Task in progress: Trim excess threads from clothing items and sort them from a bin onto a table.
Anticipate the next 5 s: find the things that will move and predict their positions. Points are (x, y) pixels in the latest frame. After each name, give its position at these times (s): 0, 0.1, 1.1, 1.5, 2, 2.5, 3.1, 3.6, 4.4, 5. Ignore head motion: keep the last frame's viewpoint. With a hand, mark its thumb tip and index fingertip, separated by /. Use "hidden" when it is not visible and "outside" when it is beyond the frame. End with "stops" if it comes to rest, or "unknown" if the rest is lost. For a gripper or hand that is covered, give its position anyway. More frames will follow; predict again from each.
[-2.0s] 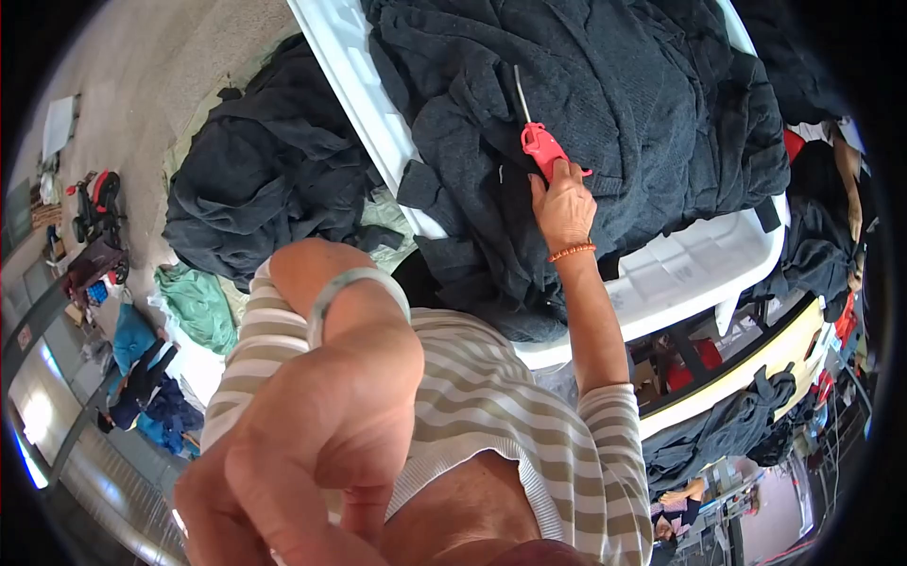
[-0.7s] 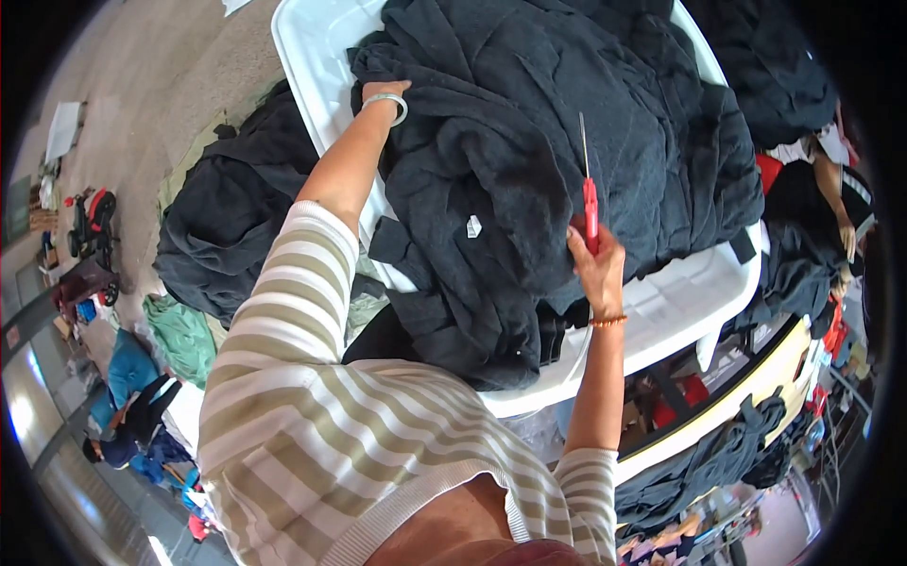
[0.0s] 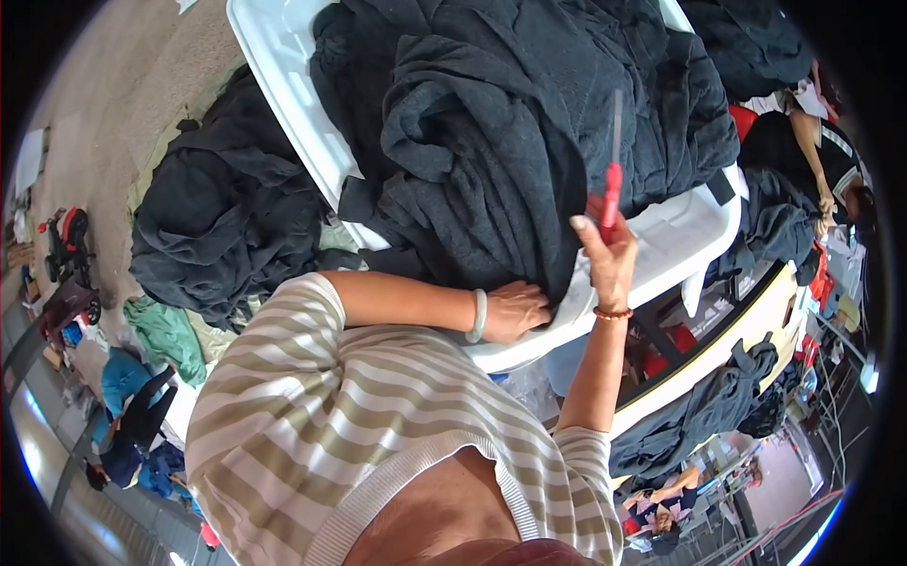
red air blow gun: (611, 195) (578, 198) (631, 151) (652, 132) (584, 186) (560, 277) (571, 324) (556, 325) hidden hidden
dark gray buttoned cardigan: (475, 163) (478, 163) (613, 165) (527, 140) (537, 127) (520, 154) (547, 138) (555, 116) (623, 275) (749, 457)
left hand: (525, 332)/(537, 323) (510, 327)/(520, 317) (533, 155)/(545, 158) (502, 181)/(503, 173) (551, 125)/(556, 86) (510, 192)/(541, 172) (552, 149)/(557, 137) (647, 71)/(596, 26) (620, 382)/(631, 352) (694, 483)/(713, 489)
right hand: (579, 216)/(592, 198) (550, 222)/(563, 219) unknown

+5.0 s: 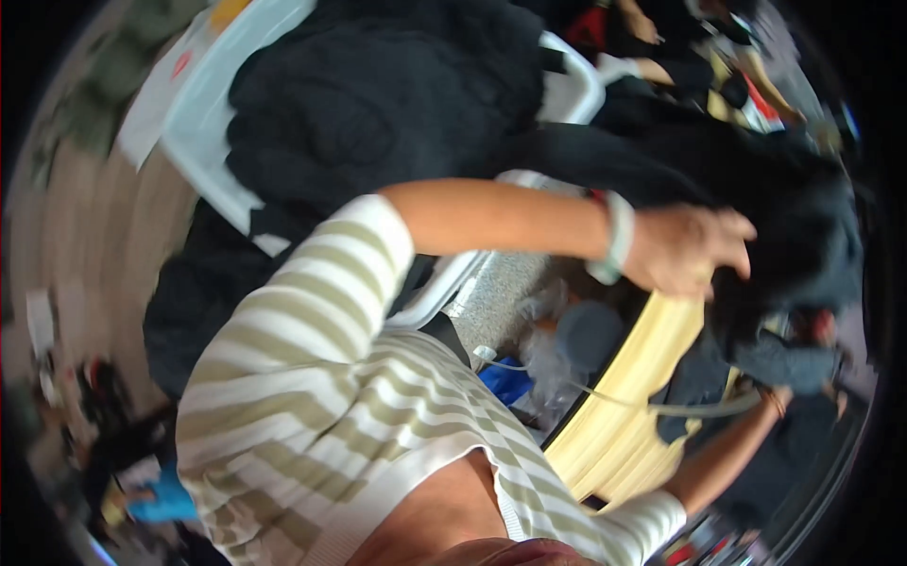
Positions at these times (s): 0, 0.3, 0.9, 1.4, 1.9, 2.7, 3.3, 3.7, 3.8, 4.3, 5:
red air blow gun: hidden (785, 347) (585, 191) (417, 134) (364, 208) (469, 18) (401, 159) (488, 116) (516, 99) (485, 83) (435, 33)
dark gray buttoned cardigan: hidden (360, 153) (360, 153) (356, 155) (347, 176) (365, 137) (361, 128) (362, 141) (363, 144) (351, 124) (341, 98)
left hand: (709, 292)/(741, 275) (559, 322)/(581, 304) (311, 157)/(300, 151) (312, 125)/(297, 127) (280, 193)/(293, 160) (309, 10)/outside (352, 150)/(353, 143) (306, 156)/(310, 164) (294, 182)/(300, 189) (285, 152)/(286, 151) (334, 120)/(341, 113)
right hand: (795, 300)/(806, 286) (777, 331)/(772, 335) (563, 204)/(574, 228) (410, 149)/(422, 157) (359, 231)/(375, 215) (453, 27)/(472, 18) (381, 202)/(409, 167) (495, 153)/(496, 127) (526, 135)/(522, 109) (482, 102)/(495, 99) (425, 51)/(440, 51)

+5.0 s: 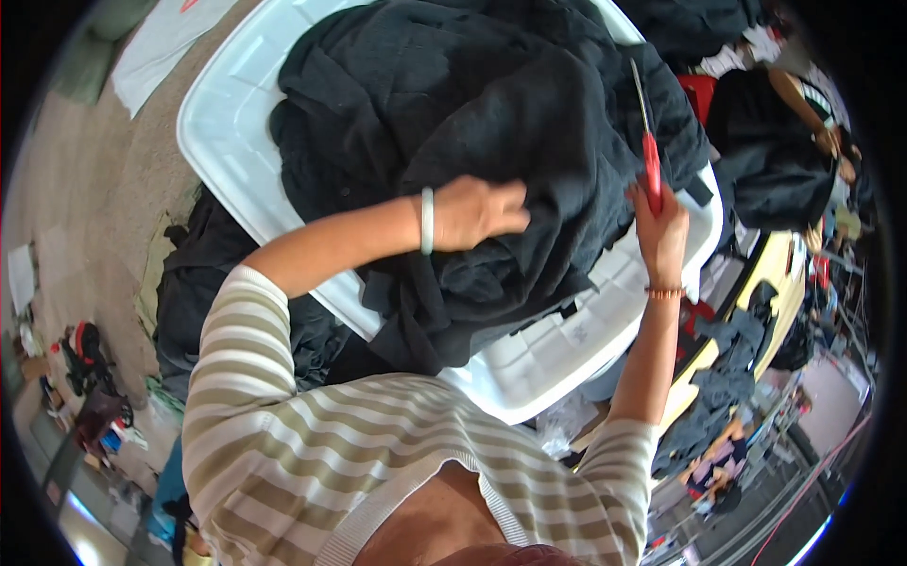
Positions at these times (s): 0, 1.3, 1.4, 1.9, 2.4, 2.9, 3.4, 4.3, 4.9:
red air blow gun: (652, 166) (513, 109) (640, 114) (669, 276) (633, 254) (825, 322) (614, 307) (530, 330) (577, 378)
dark gray buttoned cardigan: (496, 170) (499, 214) (527, 214) (527, 234) (524, 237) (615, 245) (503, 225) (518, 212) (510, 186)
left hand: (498, 221)/(511, 216) (494, 321)/(515, 315) (468, 276)/(498, 265) (401, 214)/(416, 216) (238, 154)/(257, 130) (208, 17)/outside (461, 244)/(488, 225) (476, 245)/(509, 225) (565, 258)/(575, 248)
right hand: (637, 189)/(644, 185) (523, 146)/(532, 132) (634, 136)/(643, 128) (637, 287)/(641, 292) (609, 267)/(614, 274) (798, 303)/(786, 299) (607, 318)/(618, 326) (532, 350)/(546, 342) (571, 390)/(580, 387)

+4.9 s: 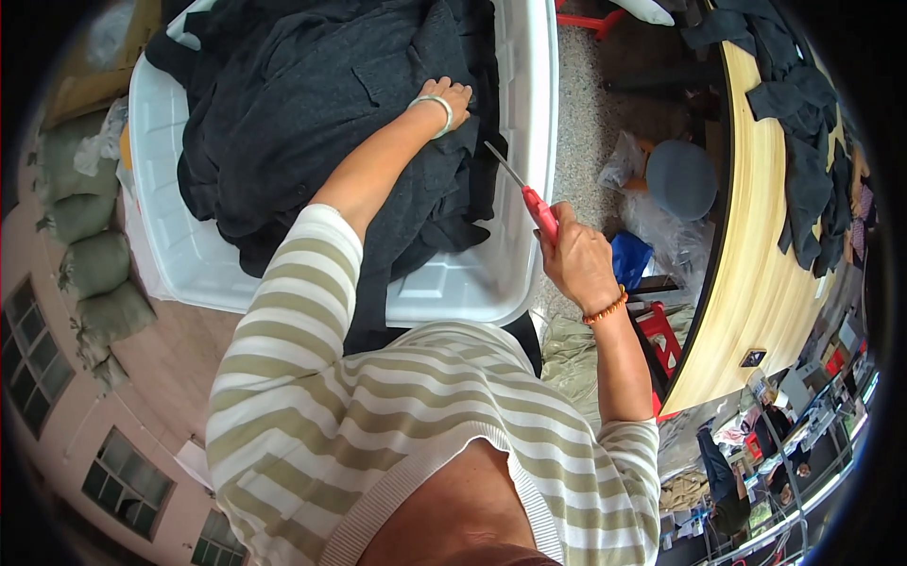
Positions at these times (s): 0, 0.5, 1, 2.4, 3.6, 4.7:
red air blow gun: (540, 214) (530, 208) (499, 214) hidden (477, 137) (376, 129)
dark gray buttoned cardigan: (347, 120) (334, 147) (324, 178) (851, 214) hidden hidden
dark gray buttoned cardigan: hidden hidden hidden (641, 404) (351, 152) (231, 187)
left hand: (462, 111)/(469, 93) (388, 150)/(373, 106) (312, 244)/(288, 221) (765, 397)/(810, 353) (293, 193)/(285, 209) (334, 203)/(330, 193)
right hand: (543, 232)/(557, 220) (531, 227)/(538, 205) (495, 235)/(502, 209) unknown

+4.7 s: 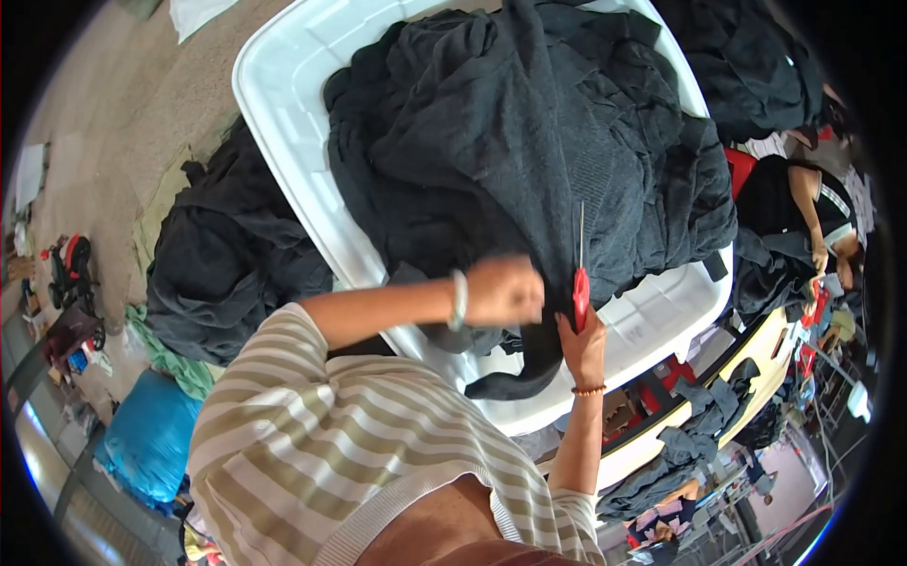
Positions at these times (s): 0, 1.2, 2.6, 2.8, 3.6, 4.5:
red air blow gun: (581, 296) (599, 297) (587, 380) (609, 407) (510, 318) (651, 344)
dark gray buttoned cardigan: (496, 170) (530, 225) (556, 210) (519, 257) (498, 230) (518, 243)
left hand: (532, 313)/(534, 301) (544, 285)/(550, 265) (677, 40)/(685, 31) (668, 196)/(670, 197) (444, 306)/(473, 293) (508, 158)/(532, 135)
right hand: (558, 314)/(574, 312) (563, 310)/(581, 310) (559, 394)/(557, 393) (592, 406)/(596, 399) (490, 341)/(506, 334) (636, 353)/(641, 359)

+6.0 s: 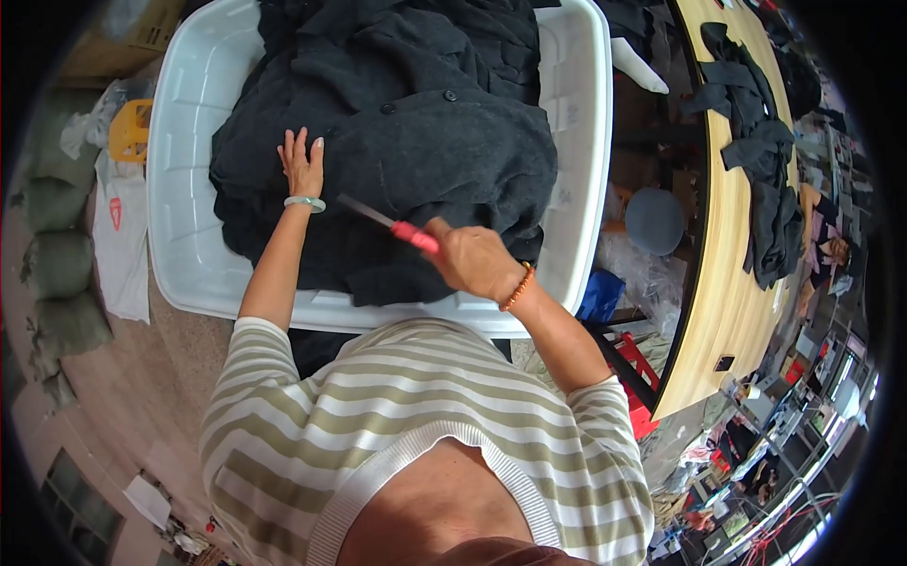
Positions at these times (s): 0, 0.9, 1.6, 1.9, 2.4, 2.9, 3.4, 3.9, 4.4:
red air blow gun: (417, 238) (553, 262) (647, 212) (676, 196) (712, 175) (570, 143) (485, 139) (549, 98) (502, 135)
dark gray buttoned cardigan: (411, 170) (419, 149) (499, 220) (653, 143) (777, 112) hidden hidden hidden hidden
dark gray buttoned cardigan: hidden hidden hidden hidden (378, 156) (378, 156) (350, 171) (392, 167) (382, 179)
left hand: (321, 143)/(302, 127) (456, 95)/(456, 78) (534, 340)/(529, 291) (724, 232)/(731, 173) (594, 222)/(594, 199) (365, 176)/(339, 156) (439, 245)/(434, 239) (386, 177)/(374, 151) (328, 267)/(317, 253)
right hand: (432, 255)/(440, 239) (558, 280)/(562, 268) (504, 277)/(493, 244) (683, 204)/(690, 173) (703, 174)/(700, 185) (555, 161)/(568, 176) (493, 162)/(498, 150) (542, 119)/(540, 102) (505, 147)/(514, 146)

